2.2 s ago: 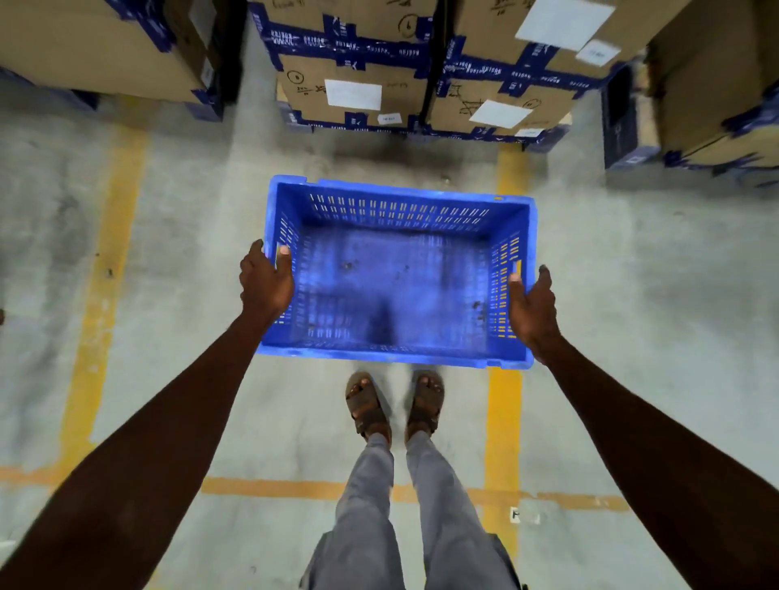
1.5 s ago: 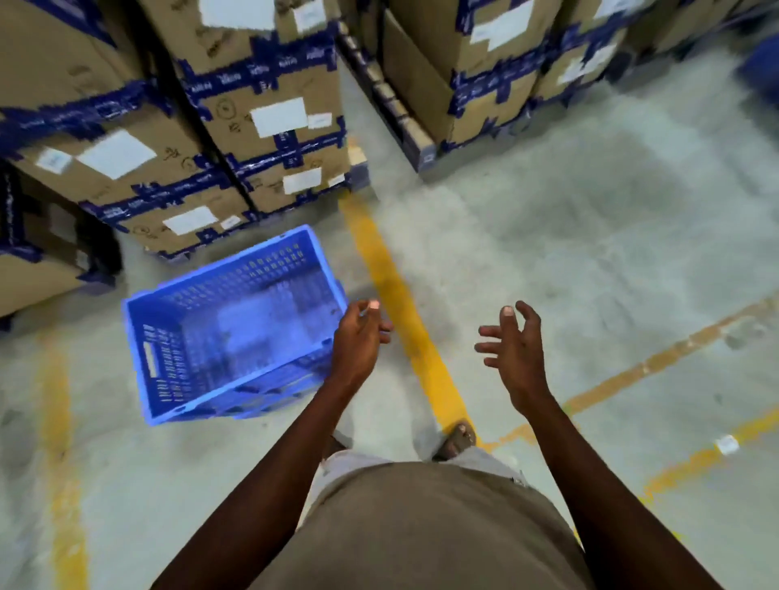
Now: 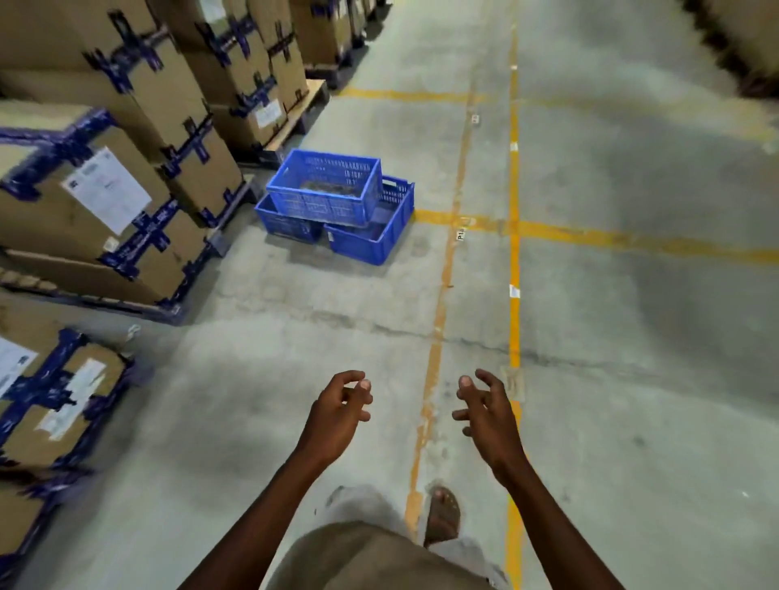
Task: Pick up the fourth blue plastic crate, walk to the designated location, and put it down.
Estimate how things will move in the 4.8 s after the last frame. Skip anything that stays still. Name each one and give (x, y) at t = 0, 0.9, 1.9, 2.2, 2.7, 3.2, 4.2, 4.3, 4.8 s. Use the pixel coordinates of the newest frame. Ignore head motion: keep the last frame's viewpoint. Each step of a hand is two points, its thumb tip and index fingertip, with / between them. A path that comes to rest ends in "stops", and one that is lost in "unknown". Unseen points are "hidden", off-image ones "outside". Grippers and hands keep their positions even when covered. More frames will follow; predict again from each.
blue crate with lattice bottom: (325, 187) (325, 187) (325, 187) (324, 187) (330, 206) (325, 195) (304, 149) (307, 154) (318, 188)
left hand: (364, 383)/(367, 379) (330, 118)/(331, 119) (275, 99)/(277, 103) (282, 131)/(280, 140) (288, 156)/(290, 166) (280, 134)/(279, 150) (225, 79)/(232, 97) (224, 86)/(233, 102) (216, 144)/(235, 164)
right hand: (463, 376)/(471, 370) (386, 107)/(391, 117) (339, 100)/(343, 108) (354, 132)/(358, 145) (371, 148)/(368, 170) (367, 147)/(362, 158) (366, 67)/(363, 85) (367, 70)/(365, 89) (367, 87)/(370, 108)

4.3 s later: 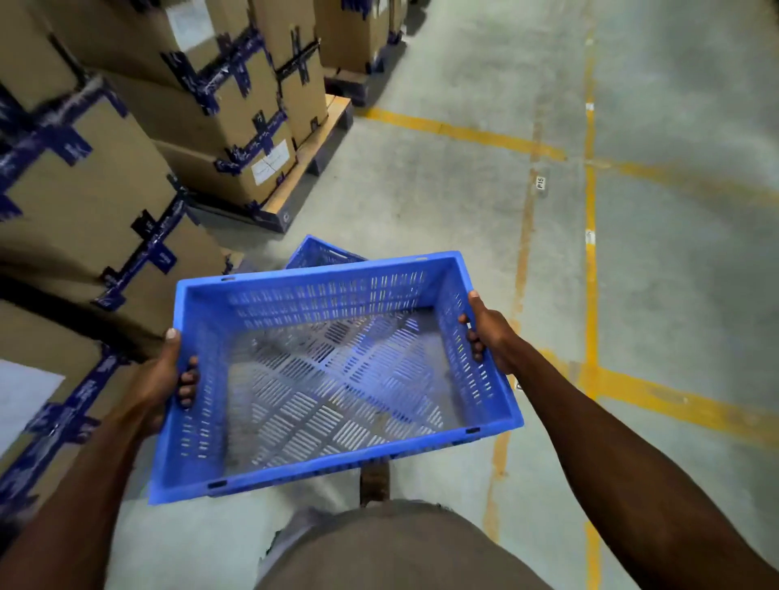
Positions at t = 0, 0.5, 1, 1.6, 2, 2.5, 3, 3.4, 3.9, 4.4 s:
blue crate with lattice bottom: (331, 377) (346, 495) outside outside outside hidden hidden hidden hidden hidden
left hand: (173, 329)/(191, 365) outside outside unknown
right hand: (473, 291)/(464, 324) (495, 411)/(494, 448) outside unknown

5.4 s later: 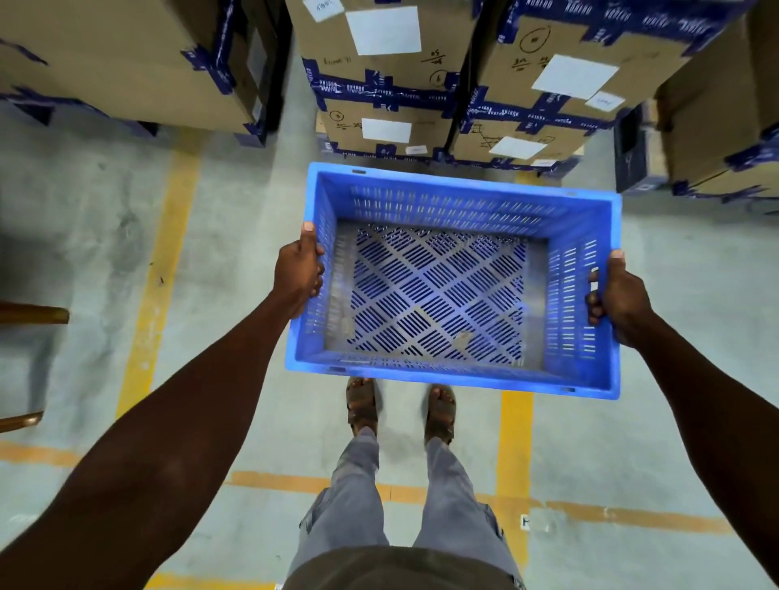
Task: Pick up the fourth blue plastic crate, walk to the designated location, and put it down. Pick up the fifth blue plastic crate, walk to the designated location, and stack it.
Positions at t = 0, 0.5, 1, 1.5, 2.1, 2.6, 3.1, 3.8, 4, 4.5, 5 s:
blue crate with lattice bottom: (458, 282) (458, 281) (438, 266) stops
left hand: (309, 220)/(322, 254) (309, 221)/(321, 256) (585, 336)/(553, 314) outside outside outside outside outside outside outside outside
right hand: (626, 244)/(594, 279) (625, 254)/(604, 287) (744, 388)/(754, 383) outside outside outside outside outside outside outside outside

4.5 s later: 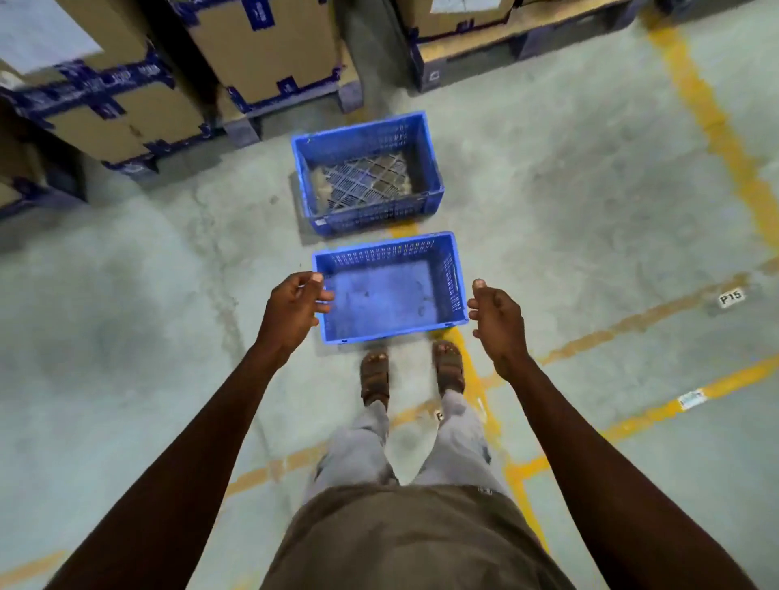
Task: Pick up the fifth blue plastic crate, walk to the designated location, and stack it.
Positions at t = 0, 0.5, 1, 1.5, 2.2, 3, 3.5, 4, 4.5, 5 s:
blue crate with solid bottom and cracked handle: (389, 287) (389, 287) (387, 292) (388, 281) (279, 369) outside outside outside outside outside
left hand: (317, 278)/(324, 282) (330, 279)/(336, 291) (320, 276)/(328, 295) (263, 274)/(282, 303) (50, 499)/(107, 521) outside outside outside outside outside
right hand: (478, 281)/(469, 305) (456, 259)/(458, 279) (455, 256)/(450, 276) (491, 207)/(490, 241) (348, 200)/(370, 241) outside outside outside outside outside

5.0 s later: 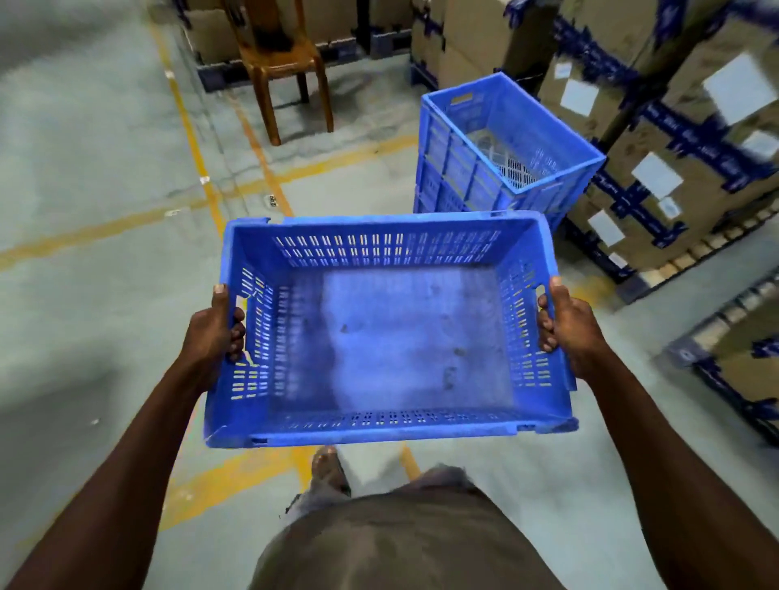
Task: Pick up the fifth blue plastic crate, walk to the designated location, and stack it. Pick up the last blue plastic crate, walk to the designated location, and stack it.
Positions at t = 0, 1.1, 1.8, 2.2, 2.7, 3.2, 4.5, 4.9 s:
blue crate with solid bottom and cracked handle: (389, 330) (463, 65) (528, 53) (525, 67) (524, 69) (516, 49) hidden hidden
left hand: (222, 281)/(240, 318) (407, 0)/(400, 25) outside/(484, 6) (499, 1)/(483, 19) outside/(485, 20) outside/(489, 5) outside outside
right hand: (557, 276)/(543, 307) (576, 73)/(553, 89) (630, 69)/(602, 85) (624, 89)/(599, 103) (624, 91)/(596, 108) (575, 76)/(601, 96) outside outside

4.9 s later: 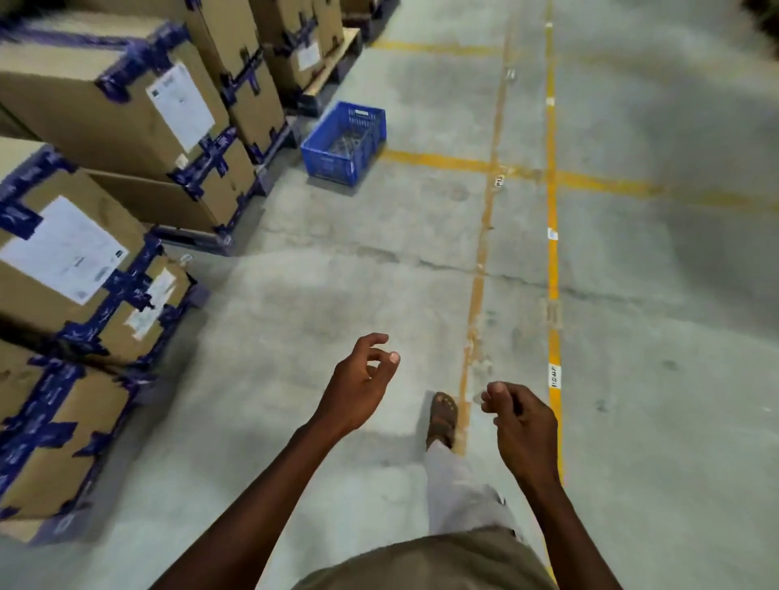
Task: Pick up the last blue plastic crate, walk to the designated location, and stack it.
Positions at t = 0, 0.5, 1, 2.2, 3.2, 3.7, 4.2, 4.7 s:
blue crate with dirty lattice bottom: (344, 144) (344, 144) (344, 144) (344, 144) (344, 143) (342, 131) (335, 34) (354, 27)
left hand: (395, 354)/(391, 339) (428, 117)/(423, 121) (420, 13)/(414, 26) outside (317, 146)/(327, 157) (313, 135)/(324, 137) (301, 23)/(316, 30) (367, 2)/(375, 16)
right hand: (497, 385)/(485, 392) (494, 107)/(490, 135) (471, 27)/(469, 48) outside (350, 101)/(358, 108) (347, 90)/(355, 94) outside outside

